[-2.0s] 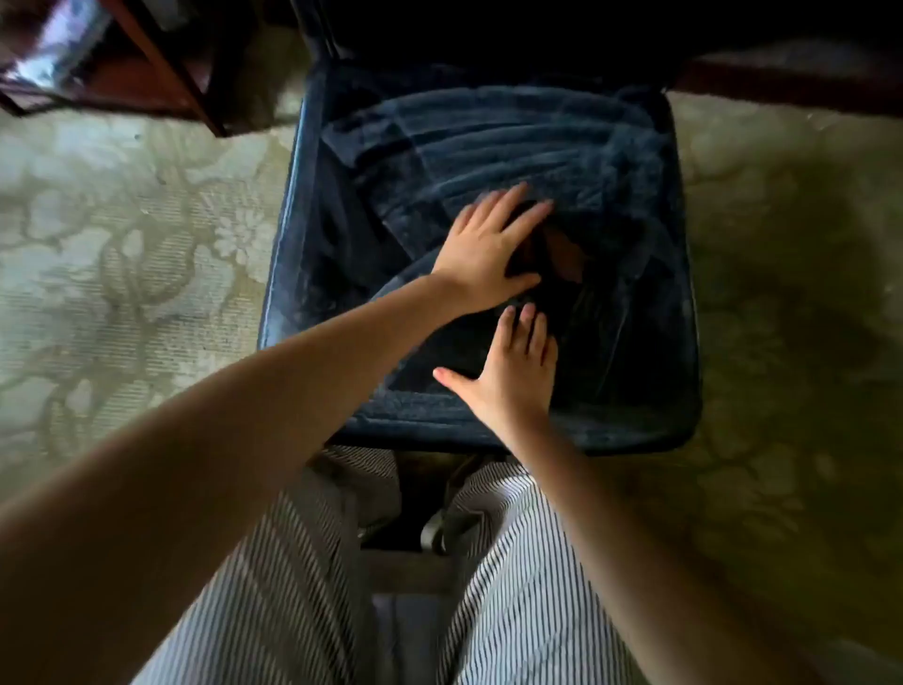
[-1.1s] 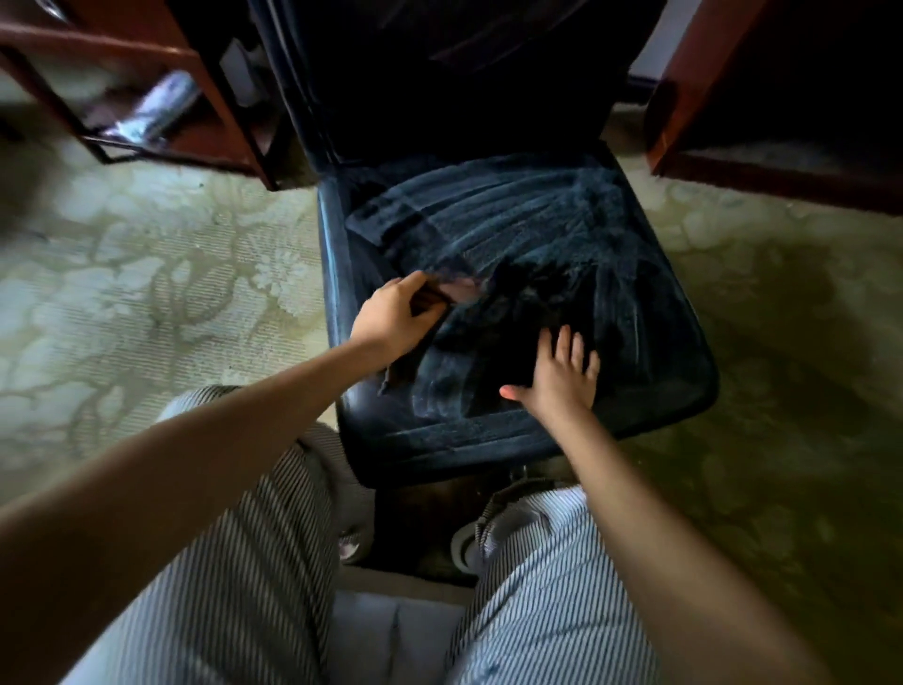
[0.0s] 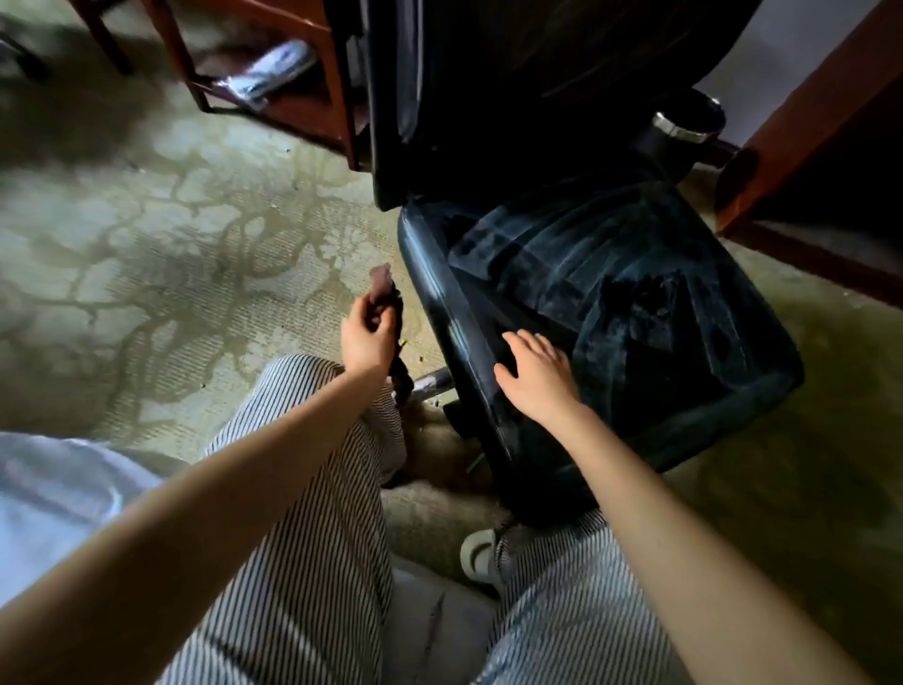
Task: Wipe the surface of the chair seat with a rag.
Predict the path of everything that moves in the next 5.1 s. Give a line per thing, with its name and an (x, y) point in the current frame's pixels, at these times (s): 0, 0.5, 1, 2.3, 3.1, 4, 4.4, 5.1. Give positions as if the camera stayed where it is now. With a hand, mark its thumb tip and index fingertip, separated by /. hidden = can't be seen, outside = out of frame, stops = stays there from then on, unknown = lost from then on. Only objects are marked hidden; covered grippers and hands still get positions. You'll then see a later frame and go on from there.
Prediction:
small brownish rag: (382, 301) (391, 220) (413, 243) (427, 222) (475, 342) (425, 314) (442, 361) (417, 307)
black swivel chair: (590, 314) (558, 288) (563, 279) (572, 286) (588, 308) (592, 303) (588, 300) (593, 319)
left hand: (387, 313)/(381, 301) (393, 224)/(397, 218) (413, 256)/(412, 249) (431, 234)/(429, 220) (483, 359)/(480, 347) (432, 330)/(425, 302) (450, 380)/(442, 351) (420, 312)/(412, 292)
right hand: (498, 358)/(508, 325) (471, 308)/(480, 280) (473, 305)/(480, 279) (479, 304)/(481, 278) (490, 291)/(483, 280) (527, 456)/(531, 351) (519, 453)/(528, 347) (530, 460)/(535, 363)

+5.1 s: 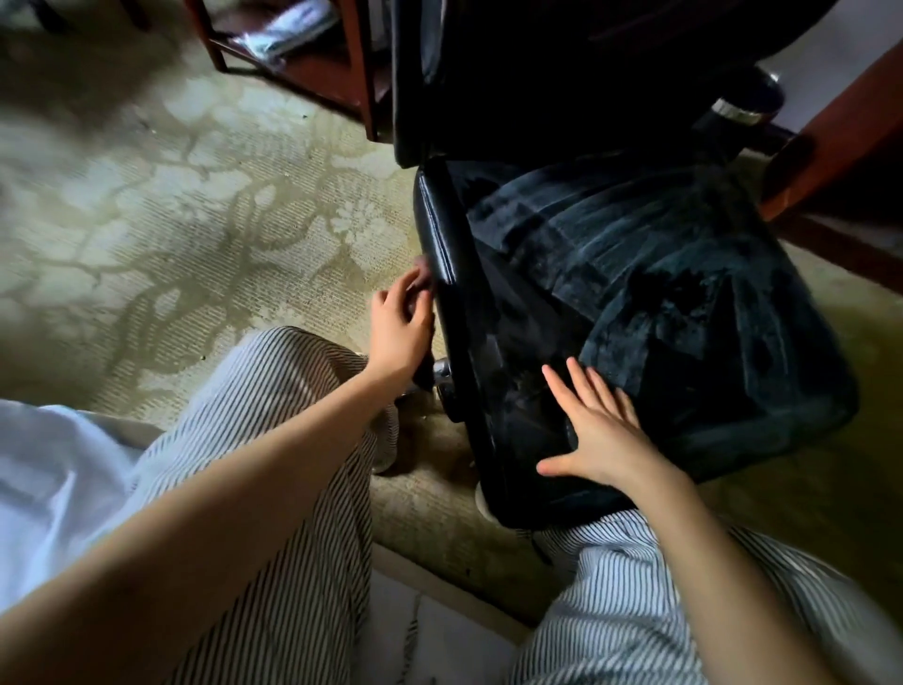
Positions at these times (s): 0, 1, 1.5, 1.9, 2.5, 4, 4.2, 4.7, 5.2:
small brownish rag: (420, 285) (478, 352) (507, 436) (469, 255) (498, 290) (488, 233) (507, 266) (557, 365) (530, 318)
black swivel chair: (621, 311) (628, 314) (634, 331) (635, 317) (634, 306) (647, 303) (648, 306) stops
left hand: (422, 291)/(416, 268) (480, 382)/(484, 352) (495, 453)/(504, 430) (473, 278)/(477, 243) (495, 314)/(499, 288) (493, 254)/(495, 235) (508, 291)/(515, 268) (559, 395)/(563, 370) (523, 333)/(535, 308)
right hand: (536, 466)/(549, 356) (539, 491)/(556, 377) (546, 492)/(556, 377) (575, 498)/(604, 379) (570, 488)/(598, 374) (588, 467)/(628, 356) (587, 467)/(631, 355) (600, 456)/(641, 357) (600, 479)/(663, 388)

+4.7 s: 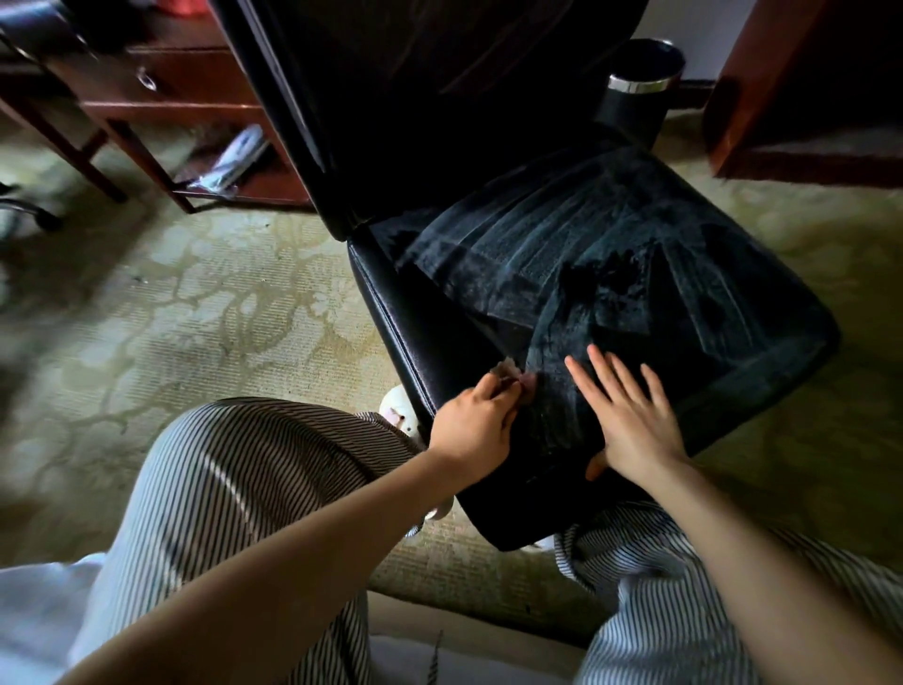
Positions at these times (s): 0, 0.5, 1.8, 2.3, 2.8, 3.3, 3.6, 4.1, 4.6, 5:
small brownish rag: (509, 381) (465, 346) (542, 371) (547, 348) (529, 309) (623, 333) (624, 371) (572, 464) (685, 349) (662, 386)
left hand: (516, 409)/(520, 384) (462, 363)/(469, 336) (532, 408)/(545, 377) (539, 364)/(550, 333) (521, 335)/(528, 309) (605, 358)/(625, 327) (593, 391)/(621, 375) (557, 456)/(570, 455) (662, 357)/(686, 342) (636, 394)/(659, 385)
right hand: (584, 455)/(577, 350) (588, 479)/(618, 371) (627, 461)/(634, 378) (594, 479)/(665, 400) (557, 480)/(652, 415) (566, 478)/(656, 411) (574, 477)/(663, 410) (575, 481)/(666, 408) (587, 474)/(682, 418) (584, 476)/(675, 419)

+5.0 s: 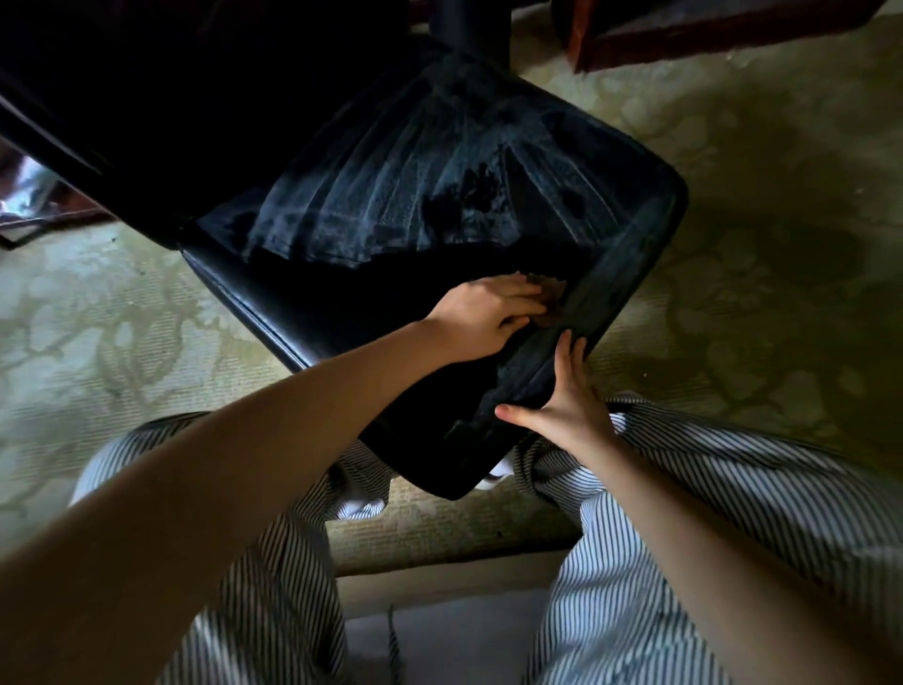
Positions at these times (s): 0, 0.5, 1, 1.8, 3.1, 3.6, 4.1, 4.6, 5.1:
small brownish rag: (543, 298) (475, 392) (503, 319) (558, 327) (578, 311) (457, 361) (397, 398) (283, 405) (429, 397)
black swivel chair: (437, 233) (434, 236) (437, 239) (442, 239) (441, 241) (438, 239) (427, 251) (415, 253) (415, 250)
left hand: (521, 314)/(541, 298) (450, 414)/(467, 403) (484, 329)/(495, 317) (519, 347)/(548, 341) (562, 317)/(580, 305) (496, 398)/(513, 398) (374, 442)/(406, 408) (295, 439)/(288, 405) (443, 441)/(443, 403)
right hand: (494, 407)/(565, 326) (504, 421)/(563, 327) (512, 410)/(580, 328) (507, 415)/(569, 337) (513, 411)/(583, 336) (503, 421)/(575, 348) (497, 421)/(542, 355) (446, 428)/(412, 344) (487, 419)/(427, 358)

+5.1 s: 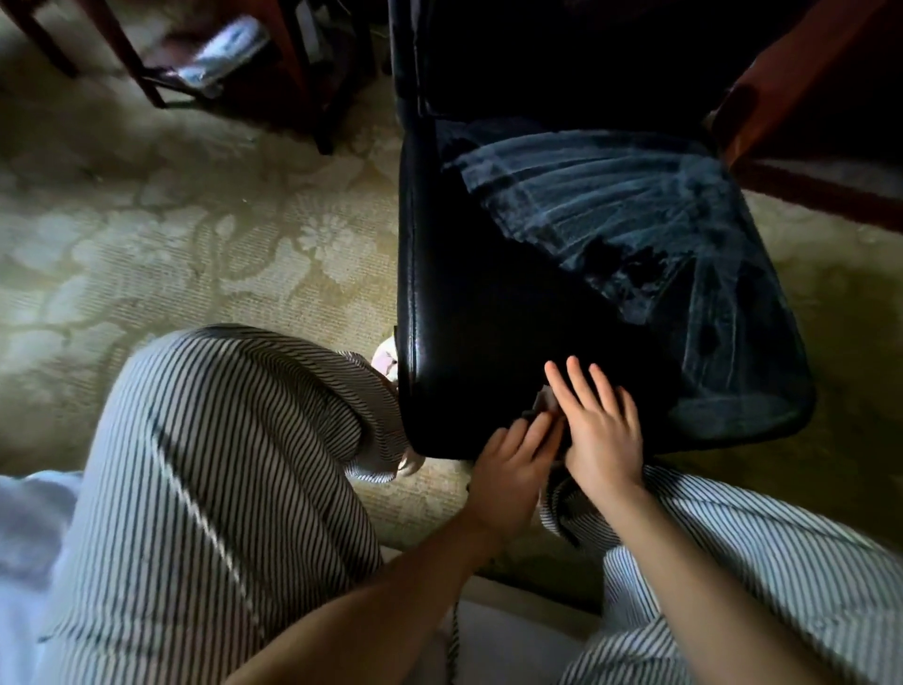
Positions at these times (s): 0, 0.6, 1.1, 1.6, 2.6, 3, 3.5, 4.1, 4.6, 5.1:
small brownish rag: (546, 408) (370, 385) (378, 373) (416, 358) (390, 243) (494, 317) (372, 296) (403, 324) (444, 399) (413, 367)
black swivel chair: (590, 275) (579, 275) (572, 277) (571, 280) (574, 268) (572, 270) (571, 264) (567, 260) (559, 263) (568, 272)
left hand: (545, 454)/(556, 420) (390, 408)/(365, 385) (409, 395)/(378, 374) (442, 387)/(422, 351) (394, 260)/(391, 237) (498, 340)/(506, 318) (377, 326)/(366, 304) (415, 353)/(416, 316) (450, 434)/(454, 400) (420, 385)/(396, 351)
right hand: (581, 451)/(555, 373) (498, 454)/(520, 362) (559, 456)/(566, 364) (535, 439)/(538, 357) (524, 456)/(553, 366) (495, 461)/(530, 377) (565, 510)/(558, 375) (588, 544)/(540, 418) (529, 505)/(502, 398) (520, 465)/(533, 364)

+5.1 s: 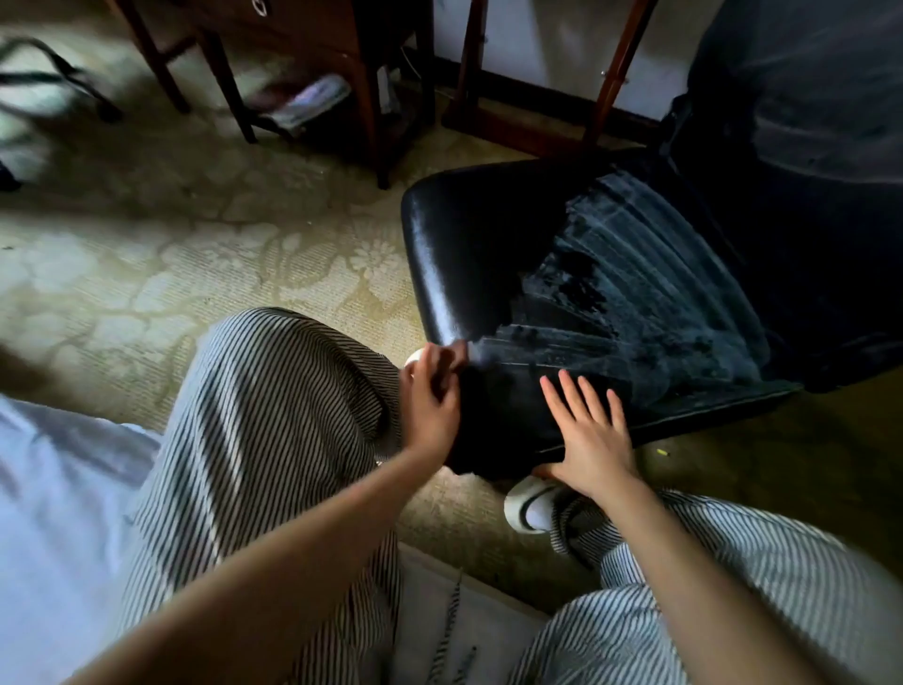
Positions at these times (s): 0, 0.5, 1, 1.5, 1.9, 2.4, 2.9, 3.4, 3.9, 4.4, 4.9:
small brownish rag: (446, 362) (448, 273) (479, 330) (517, 401) (495, 244) (506, 240) (519, 294) (544, 403) (543, 218) (540, 239) (564, 288)
left hand: (450, 377)/(433, 347) (458, 285)/(453, 268) (483, 353)/(485, 341) (517, 415)/(524, 403) (497, 256)/(502, 242) (504, 257)/(507, 241) (514, 315)/(520, 299) (531, 424)/(543, 415) (541, 204)/(534, 197) (549, 261)/(539, 231) (560, 311)/(559, 295)
right hand: (531, 459)/(549, 369) (540, 451)/(564, 364) (540, 451)/(558, 370) (556, 438)/(559, 363) (561, 454)/(577, 356) (555, 474)/(581, 377) (545, 440)/(572, 354) (580, 410)/(582, 342) (581, 431)/(583, 347) (600, 438)/(613, 341) (599, 431)/(616, 336)

